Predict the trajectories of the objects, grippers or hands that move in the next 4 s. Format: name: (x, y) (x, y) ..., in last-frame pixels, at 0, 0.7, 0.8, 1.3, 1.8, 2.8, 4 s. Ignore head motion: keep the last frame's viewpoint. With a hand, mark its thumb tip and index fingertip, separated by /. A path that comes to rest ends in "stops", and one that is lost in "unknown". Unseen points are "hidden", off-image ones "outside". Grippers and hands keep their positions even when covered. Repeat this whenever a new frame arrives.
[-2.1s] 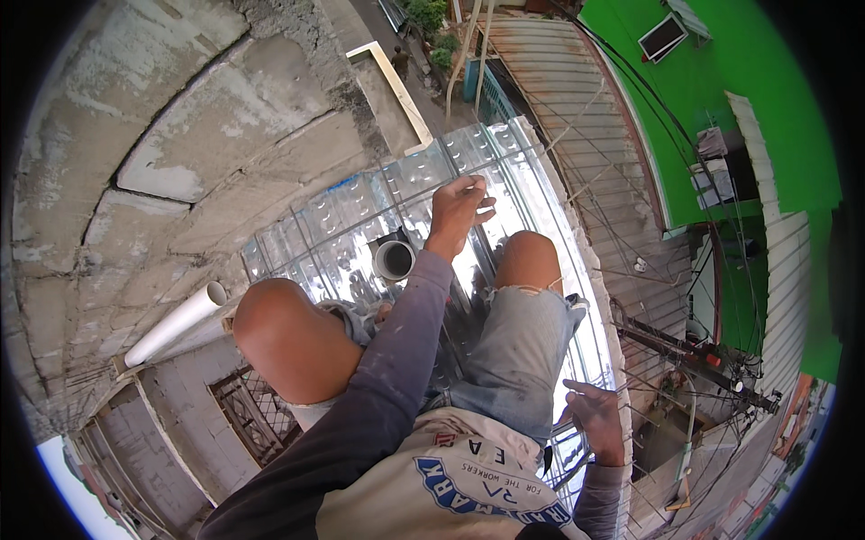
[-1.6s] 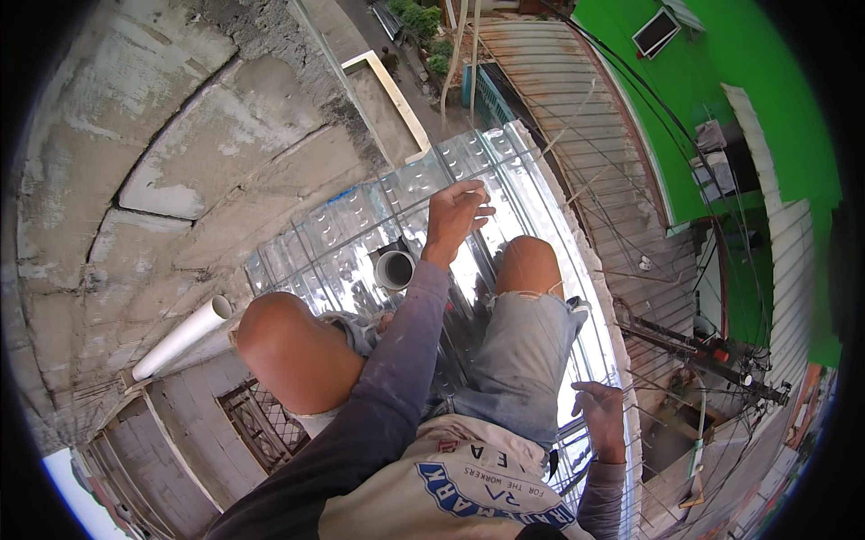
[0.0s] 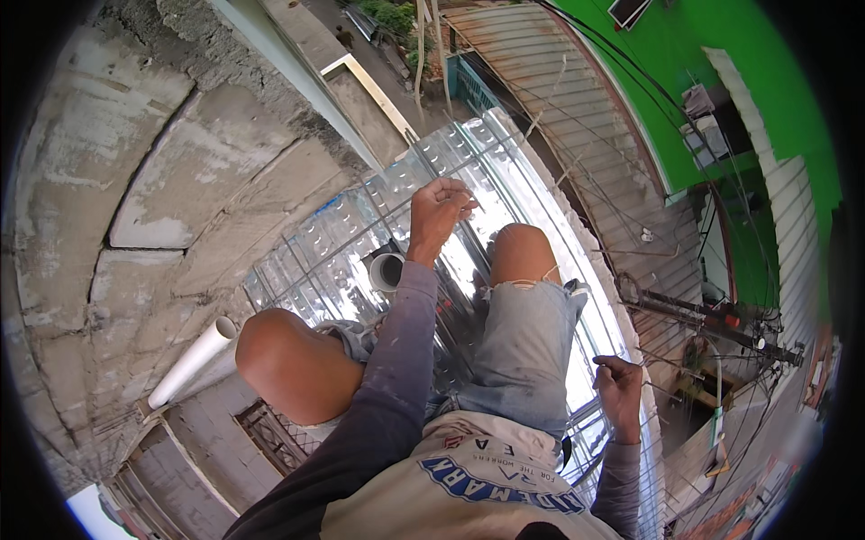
long steel rebar rod: (593, 360) (628, 333) (629, 327) (601, 327) (602, 328) (599, 336) (613, 320)
left hand: (465, 194)/(464, 189) (499, 205)/(499, 203) (517, 215)/(517, 212) (521, 224)/(517, 221) (520, 210)/(516, 208) (505, 208)/(503, 205) (550, 163)/(538, 168)
right hand: (600, 367)/(593, 363) (611, 339)/(613, 331) (609, 332)/(612, 326) (595, 325)/(594, 326) (591, 328)/(596, 320) (590, 331)/(594, 327) (596, 330)/(595, 328)

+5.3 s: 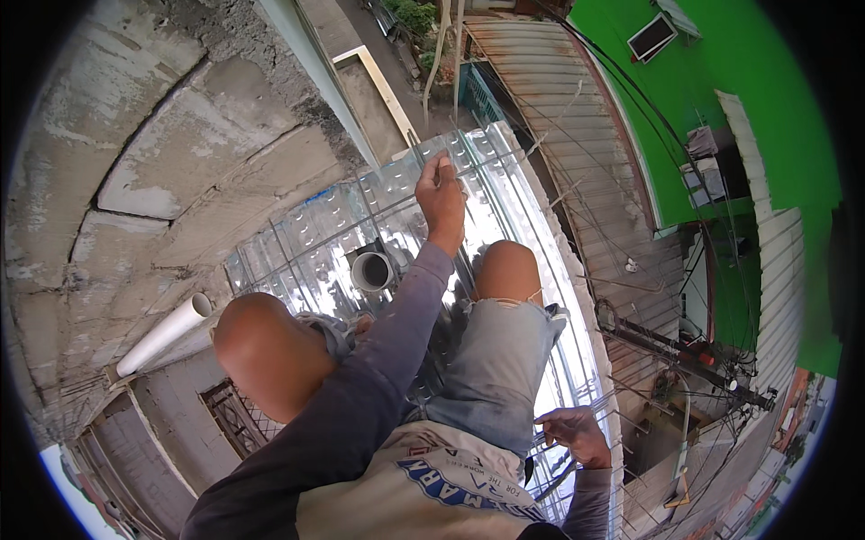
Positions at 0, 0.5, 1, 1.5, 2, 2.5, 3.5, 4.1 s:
left hand: (446, 160)/(451, 154) (464, 176)/(466, 173) (437, 172)/(449, 167) (429, 173)/(441, 170) (435, 172)/(444, 171) (423, 179)/(428, 180) (420, 175)/(427, 174) (431, 167)/(443, 166)
right hand: (546, 425)/(538, 422) (563, 426)/(559, 426) (627, 397)/(620, 398) (584, 454)/(582, 460) (587, 439)/(585, 439) (622, 431)/(618, 424) (618, 424)/(621, 418) (553, 450)/(566, 432)

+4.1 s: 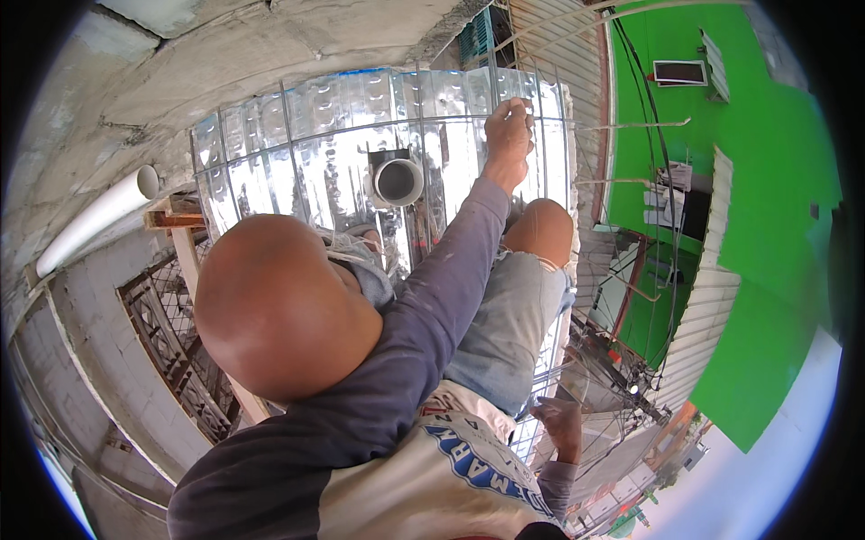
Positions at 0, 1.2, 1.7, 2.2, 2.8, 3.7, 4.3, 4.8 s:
short steel rebar crossbar: (378, 124) (378, 124) (362, 128) (361, 122) (390, 109) (383, 105) (396, 101) (422, 104)
left hand: (518, 99)/(529, 105) (559, 100)/(540, 86) (314, 150)/(308, 136) (309, 134)/(311, 133) (300, 125)/(298, 125) (292, 123)/(292, 120) (291, 122)/(290, 117) (278, 122)/(280, 116)
right hand: (533, 409)/(542, 393) (519, 168)/(511, 171) (475, 114)/(471, 123) (473, 109)/(471, 115) (465, 105)/(455, 117) (457, 100)/(447, 112) (488, 104)/(475, 124) (507, 103)/(491, 115)

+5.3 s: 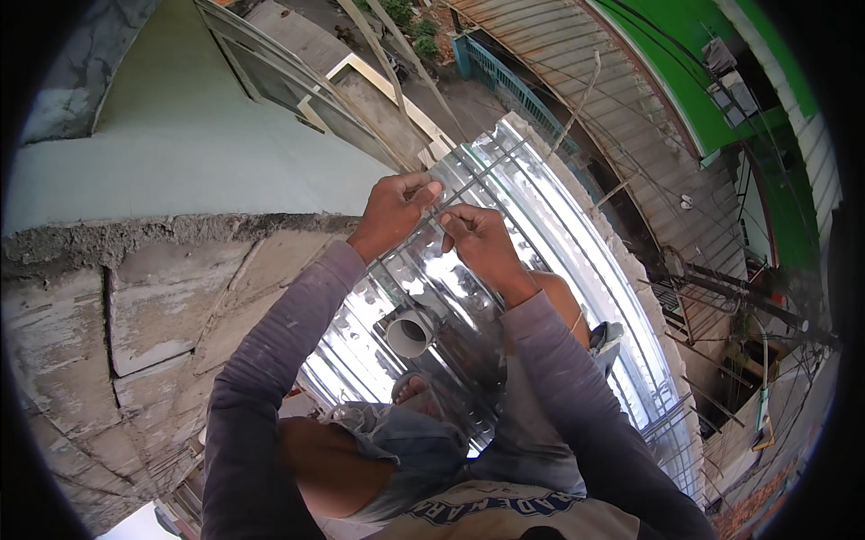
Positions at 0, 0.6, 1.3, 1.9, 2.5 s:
left hand: (437, 191)/(436, 193) (488, 172)/(485, 163) (495, 165)/(490, 161) (506, 171)/(509, 162) (519, 165)/(514, 164)
right hand: (446, 218)/(440, 232) (563, 191)/(560, 188) (528, 169)/(517, 166) (507, 159)/(526, 180) (513, 151)/(530, 154)

